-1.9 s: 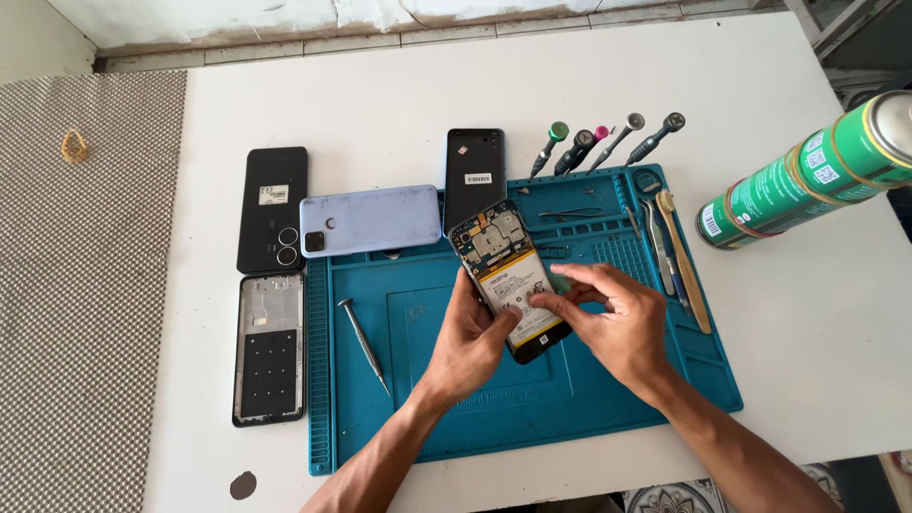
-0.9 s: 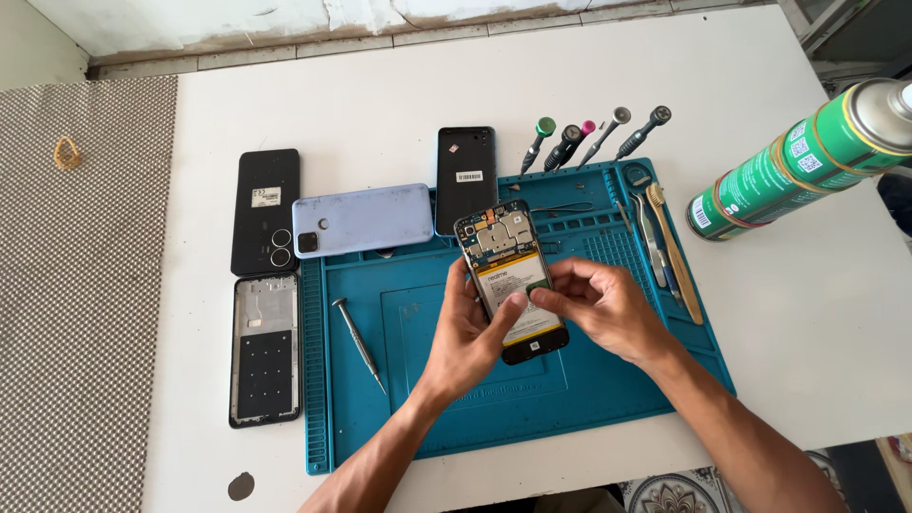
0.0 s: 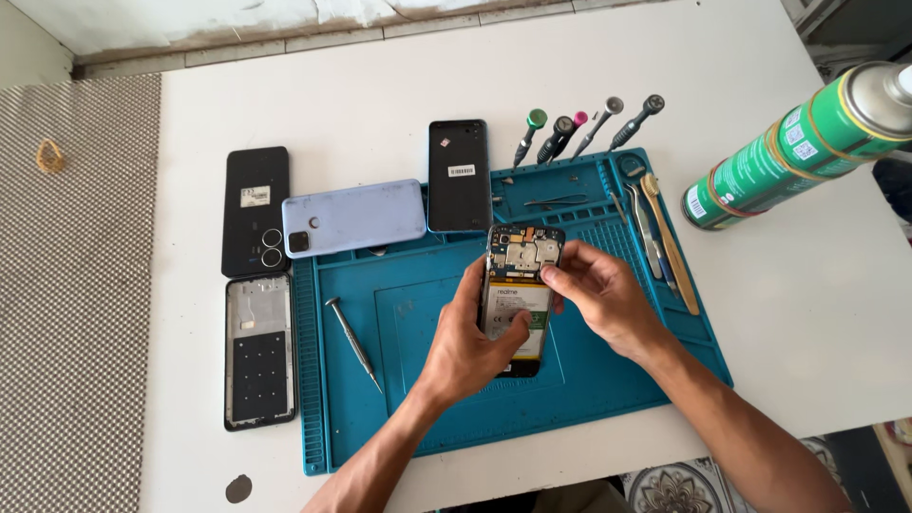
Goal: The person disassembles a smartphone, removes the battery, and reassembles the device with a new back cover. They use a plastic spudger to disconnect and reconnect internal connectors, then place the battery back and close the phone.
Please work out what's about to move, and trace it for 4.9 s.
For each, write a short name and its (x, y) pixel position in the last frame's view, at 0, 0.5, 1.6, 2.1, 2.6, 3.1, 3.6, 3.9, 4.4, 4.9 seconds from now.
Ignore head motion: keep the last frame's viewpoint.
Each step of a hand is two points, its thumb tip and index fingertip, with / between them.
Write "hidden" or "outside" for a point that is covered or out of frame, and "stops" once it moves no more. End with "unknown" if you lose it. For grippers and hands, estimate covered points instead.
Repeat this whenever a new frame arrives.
opened smartphone with exposed circuit board: (519, 299) (521, 301) (522, 311) (453, 295) (494, 326) (485, 331) (483, 323) stops
white phone battery with yellow edges: (516, 319) (516, 320) (517, 330) (445, 313) (487, 339) (478, 343) (475, 329) stops
left hand: (524, 318)/(501, 258) (527, 323)/(501, 255) (535, 318)/(508, 266) (455, 251)/(442, 271) (500, 282)/(480, 309) (504, 308)/(481, 307) (497, 315)/(481, 291) (499, 365)/(475, 286) (475, 366)/(480, 290) (467, 354)/(469, 294)
right hand: (550, 277)/(545, 278) (547, 280)/(545, 275) (544, 285)/(540, 267) (605, 226)/(598, 250) (524, 321)/(511, 288) (527, 323)/(524, 291) (527, 342)/(520, 279) (530, 339)/(525, 276) (530, 342)/(528, 274) (538, 314)/(533, 264)

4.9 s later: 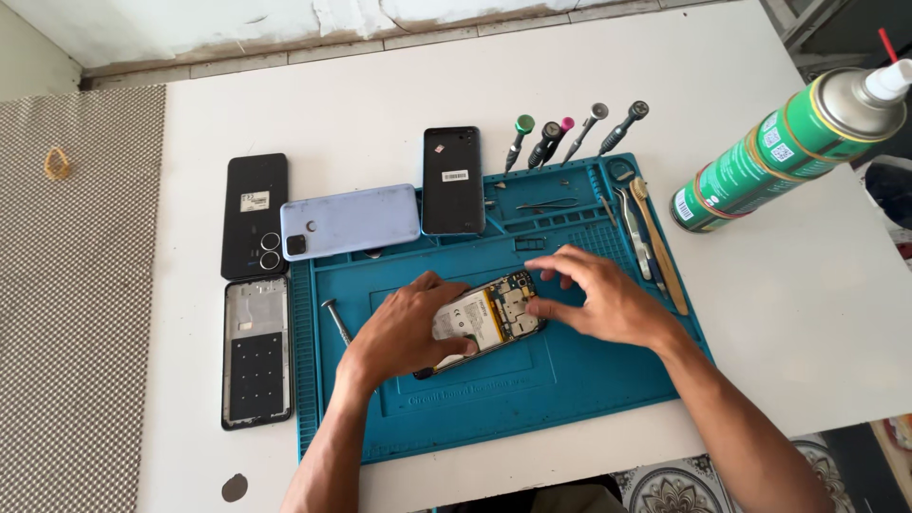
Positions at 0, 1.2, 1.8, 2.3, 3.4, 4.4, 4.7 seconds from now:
opened smartphone with exposed circuit board: (477, 322) (501, 296) (520, 304) (499, 301) stops
white phone battery with yellow edges: (466, 326) (498, 313) (515, 323) (496, 318) stops
blue spudger: (644, 247) (644, 247) (644, 247) hidden hidden (593, 235) (594, 236)
left hand: (462, 356)/(464, 298) (514, 308)/(482, 265) (531, 324)/(498, 269) (515, 311)/(482, 273) stops
right hand: (531, 316)/(526, 268) (530, 291)/(522, 268) (530, 282)/(522, 264) (626, 214)/(632, 208) (622, 246)/(639, 216) (588, 238)/(594, 228) (586, 240)/(591, 229)

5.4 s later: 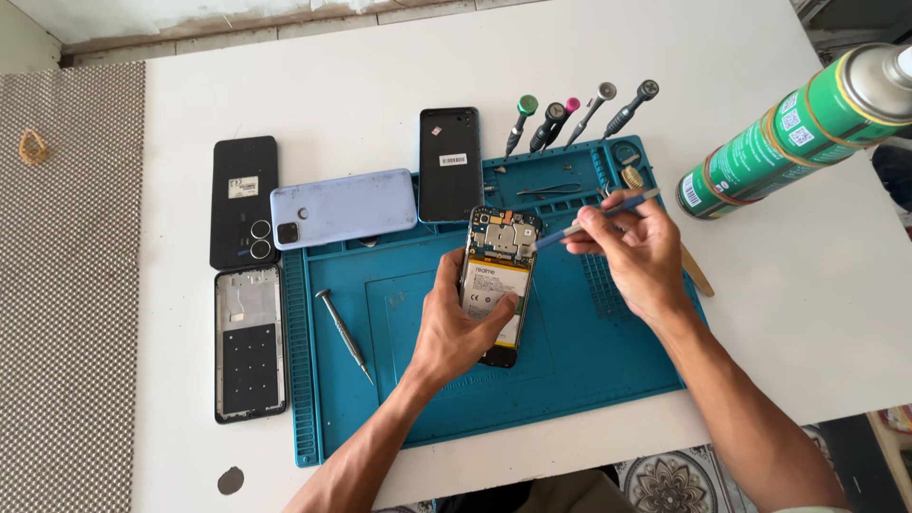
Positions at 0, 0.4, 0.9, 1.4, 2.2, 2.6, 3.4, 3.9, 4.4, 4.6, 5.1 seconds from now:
opened smartphone with exposed circuit board: (499, 286) (498, 287) (502, 289) (502, 290) (504, 292) (504, 293) (481, 266) stops
white phone battery with yellow edges: (494, 304) (493, 302) (496, 306) (497, 306) (498, 307) (498, 309) (486, 283) (487, 282) (488, 287) (484, 295) (471, 298)
blue spudger: (596, 218) (591, 220) (587, 222) (588, 219) (577, 226) (645, 200) (602, 245) (584, 273) (585, 237) (582, 240) (659, 213)
left hand: (513, 298)/(478, 257) (512, 298)/(478, 255) (513, 303)/(480, 258) (517, 305)/(483, 257) (516, 307)/(485, 257) (515, 305)/(482, 258) (493, 280)/(459, 247) (496, 282)/(458, 247) (521, 293)/(462, 243) (530, 301)/(462, 246) (505, 299)/(455, 249)
right hand: (591, 216)/(599, 205) (585, 222)/(599, 207) (582, 217)/(593, 209) (584, 220)/(595, 210) (574, 220)/(589, 211) (639, 185)/(628, 182) (593, 234)/(620, 226) (556, 263)/(582, 259) (580, 221)/(588, 223) (578, 225)/(585, 225) (672, 176)/(663, 171)

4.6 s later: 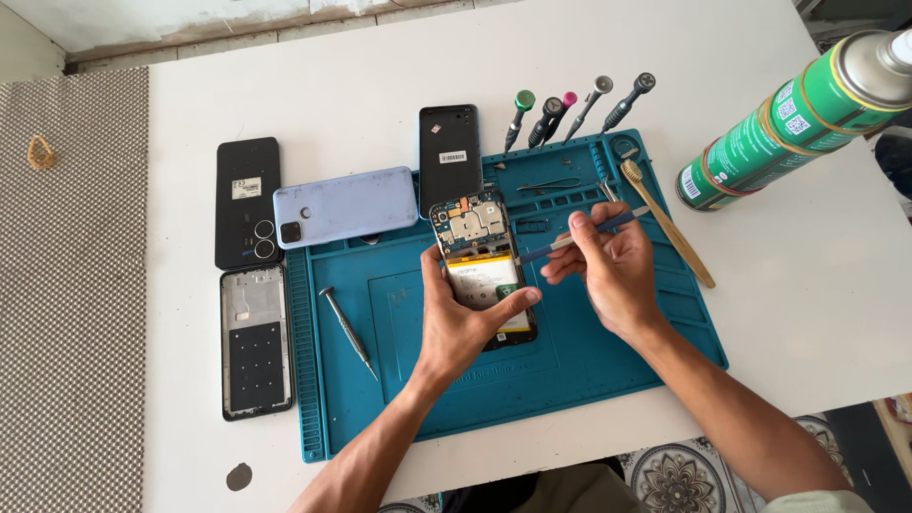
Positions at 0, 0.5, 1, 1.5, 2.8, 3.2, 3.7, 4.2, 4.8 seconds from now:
opened smartphone with exposed circuit board: (483, 269) (485, 269) (486, 273) (487, 272) (476, 265) (477, 262) (474, 261) (475, 264) (511, 293)
white phone battery with yellow edges: (486, 292) (474, 295) (475, 294) (478, 295) (612, 217) (623, 211) (604, 220) stops
blue spudger: (584, 235) (662, 207) (648, 188) (624, 196) hidden hidden hidden hidden (646, 229)
left hand: (532, 298)/(463, 243) (507, 295)/(457, 246) (509, 293)/(458, 244) (510, 293)/(458, 245) (472, 263)/(452, 239) (474, 264)/(452, 239) (469, 262)/(451, 241) (474, 262)/(450, 236) (523, 305)/(495, 249)
right hand: (579, 220)/(587, 220) (674, 169)/(665, 164) (624, 205)/(650, 205) (617, 198)/(627, 180) (616, 208)/(623, 198) (627, 207)/(640, 193) (610, 216)/(632, 194) (602, 225)/(621, 197) (541, 269)/(537, 256)

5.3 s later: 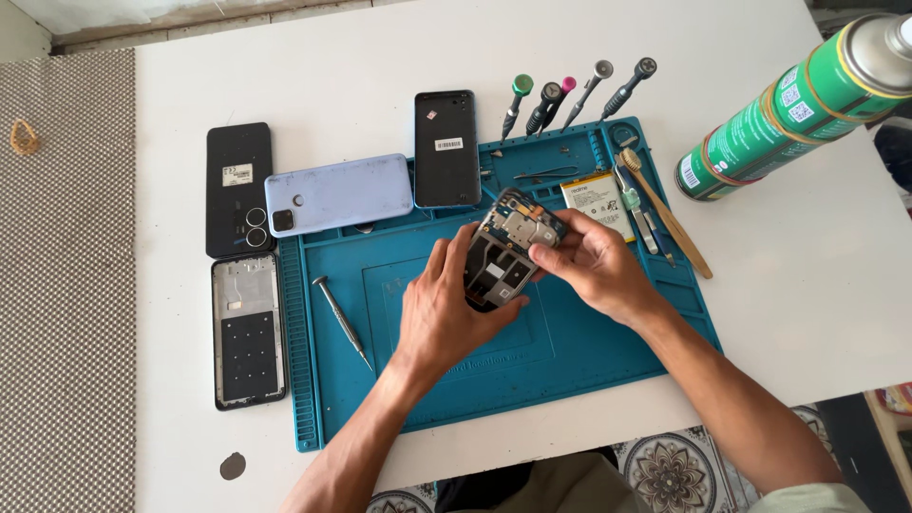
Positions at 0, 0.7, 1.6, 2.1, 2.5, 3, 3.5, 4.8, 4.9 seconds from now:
opened smartphone with exposed circuit board: (506, 259) (506, 276) (505, 277) (504, 278) (504, 278) (505, 277) (503, 278) (511, 272) (514, 265)
left hand: (519, 304)/(470, 223) (494, 262)/(491, 248) (488, 265)/(490, 255) (492, 262)/(491, 263) (491, 263)/(493, 263) (508, 273)/(494, 259) (507, 272)/(494, 260) (503, 272)/(497, 245) (510, 289)/(491, 234)
right hand: (538, 254)/(532, 231) (530, 277)/(531, 233) (525, 285)/(530, 238) (525, 286)/(530, 238) (525, 285)/(532, 240) (528, 286)/(533, 237) (524, 291)/(531, 238) (533, 269)/(536, 225) (537, 260)/(540, 220)

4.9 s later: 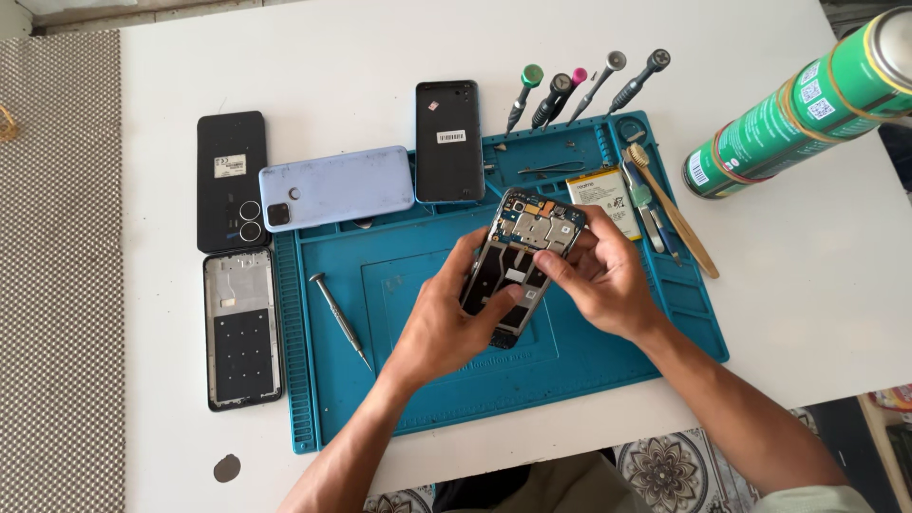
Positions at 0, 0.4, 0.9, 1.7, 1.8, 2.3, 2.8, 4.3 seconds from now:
opened smartphone with exposed circuit board: (519, 266) (520, 271) (522, 267) (520, 271) (519, 271) (511, 270) (490, 304) (492, 296)
blue spudger: (651, 212) (651, 212) (651, 212) (651, 212) (651, 212) (651, 212) (651, 212) (646, 191)
left hand: (515, 292)/(495, 234) (517, 286)/(498, 230) (509, 294)/(494, 223) (506, 294)/(488, 225) (507, 294)/(489, 226) (491, 295)/(479, 226) (469, 324)/(495, 260) (486, 289)/(478, 243)
right hand: (543, 261)/(546, 220) (532, 276)/(547, 218) (528, 287)/(549, 208) (534, 260)/(530, 237) (535, 257)/(525, 242) (530, 266)/(531, 236) (566, 234)/(554, 214) (633, 197)/(643, 164)

